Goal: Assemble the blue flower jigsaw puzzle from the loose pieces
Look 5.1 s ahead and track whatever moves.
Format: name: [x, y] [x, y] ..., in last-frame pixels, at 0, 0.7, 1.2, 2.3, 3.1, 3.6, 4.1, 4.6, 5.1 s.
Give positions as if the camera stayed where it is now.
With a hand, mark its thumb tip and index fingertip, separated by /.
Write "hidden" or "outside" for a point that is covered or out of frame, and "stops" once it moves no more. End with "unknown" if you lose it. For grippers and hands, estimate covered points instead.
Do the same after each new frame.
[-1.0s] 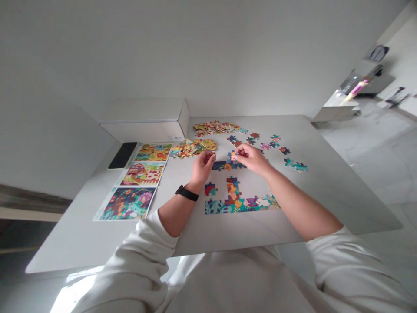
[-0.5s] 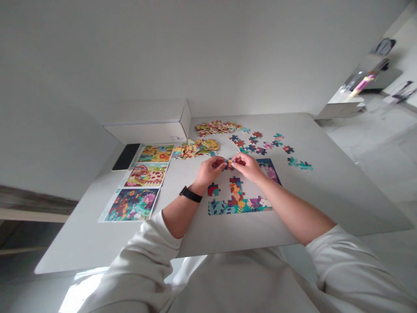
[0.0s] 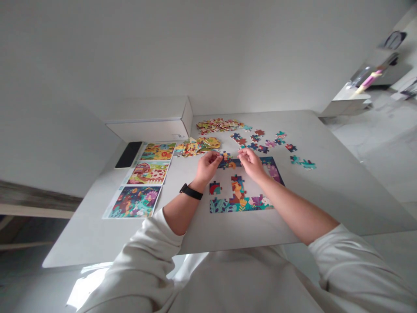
blue and orange puzzle piece: [225, 156] [231, 160] [276, 138] hidden [293, 156] stops
left hand: [224, 156]/[220, 157] [228, 158]/[224, 159] [222, 154]/[223, 154] [225, 160]/[226, 157] [219, 158]/[223, 161] [219, 158]/[223, 160] [218, 158]/[222, 160] [219, 159]/[222, 160] [208, 150]/[210, 150]
right hand: [238, 155]/[238, 154] [235, 165]/[228, 157] [266, 144]/[268, 130] [276, 154]/[273, 152] [266, 162]/[262, 164] [275, 157]/[271, 157] [287, 158]/[283, 155] [297, 158]/[290, 155] [265, 154]/[263, 149]

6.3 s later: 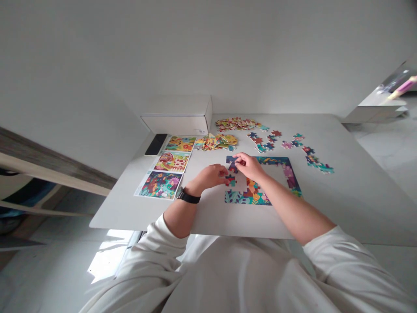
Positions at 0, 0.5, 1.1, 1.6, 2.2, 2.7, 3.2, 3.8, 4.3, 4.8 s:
left hand: [229, 181]/[227, 176] [228, 182]/[227, 179] [228, 184]/[227, 180] [229, 187]/[228, 181] [226, 170]/[226, 168] [224, 170]/[224, 169] [225, 166]/[224, 162] [226, 169]/[229, 164] stops

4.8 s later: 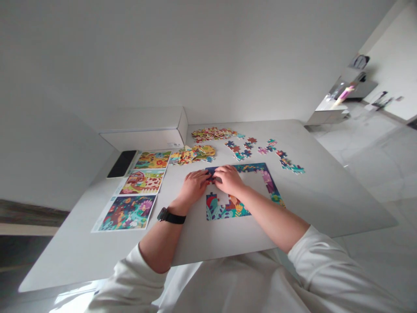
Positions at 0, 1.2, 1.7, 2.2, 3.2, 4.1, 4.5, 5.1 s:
red and navy puzzle edge piece: [281, 154] hidden [281, 154] [280, 153] [215, 183] [213, 188] stops
left hand: [205, 182]/[212, 176] [207, 178]/[211, 174] [207, 177]/[210, 174] [202, 175]/[206, 172] [213, 184]/[213, 183] [210, 187]/[210, 184] [210, 187]/[212, 183] [215, 193]/[216, 182]
right hand: [215, 181]/[212, 178] [273, 139]/[268, 137] [285, 155]/[285, 152] [279, 155]/[280, 153] [217, 185]/[216, 183] [219, 189]/[215, 187] [218, 191]/[214, 190] [234, 176]/[226, 168]

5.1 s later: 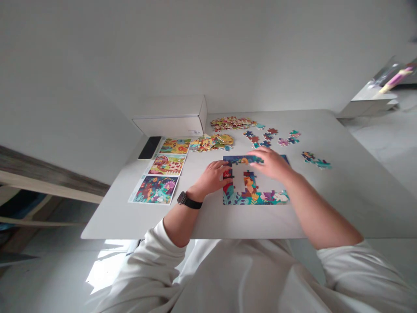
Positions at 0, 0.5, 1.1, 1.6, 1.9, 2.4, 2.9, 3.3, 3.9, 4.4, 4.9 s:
blue and orange puzzle piece: [308, 156] [308, 156] [308, 156] [308, 156] [308, 156] [307, 156] [306, 156] [286, 146] [247, 159] [250, 157] [248, 165]
partly assembled blue flower puzzle: [259, 179] [259, 178] [247, 177] stops
left hand: [231, 180]/[233, 170] [233, 195]/[234, 165] [220, 186]/[223, 165] [227, 160]/[229, 157] [224, 160]/[226, 155] [224, 160]/[226, 155] [225, 161]/[227, 155] [230, 160]/[230, 154] [246, 165]/[239, 166] [244, 163]/[240, 163] [240, 165]/[237, 160]
right hand: [251, 165]/[244, 156] [288, 189]/[278, 166] [274, 184]/[267, 167] [267, 162]/[264, 157] [266, 164]/[263, 157] [310, 150]/[309, 147] [304, 156]/[304, 154] [284, 148]/[285, 140] [250, 163]/[251, 156] [253, 163]/[251, 159] [250, 170]/[246, 165]

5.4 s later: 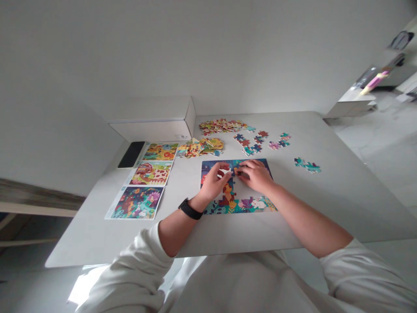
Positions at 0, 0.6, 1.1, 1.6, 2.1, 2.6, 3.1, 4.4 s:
left hand: [230, 173]/[229, 167] [234, 188]/[237, 177] [231, 184]/[234, 173] [209, 187]/[209, 166] [210, 173]/[211, 165] [213, 171]/[215, 166] [212, 171]/[215, 166] [205, 163]/[208, 161]
right hand: [239, 175]/[235, 171] [240, 178]/[236, 172] [243, 179]/[236, 169] [267, 176]/[263, 165] [275, 163]/[272, 156] [316, 162]/[316, 160] [310, 157]/[308, 154] [276, 115]/[274, 114]

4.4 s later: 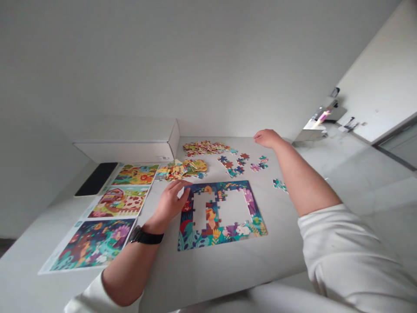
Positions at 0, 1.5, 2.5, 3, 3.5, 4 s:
dark blue patterned puzzle piece: [240, 170] [240, 170] [241, 166] [210, 194] [209, 194] [206, 196]
left hand: [189, 188]/[192, 186] [191, 190]/[195, 188] [191, 190]/[196, 187] [214, 205]/[208, 203] [208, 199]/[203, 199] [206, 197]/[200, 199]
right hand: [256, 142]/[254, 140] [252, 167]/[247, 165] [240, 170]/[241, 163] [215, 197]/[213, 189] [213, 195]/[218, 199] [213, 196]/[218, 201]

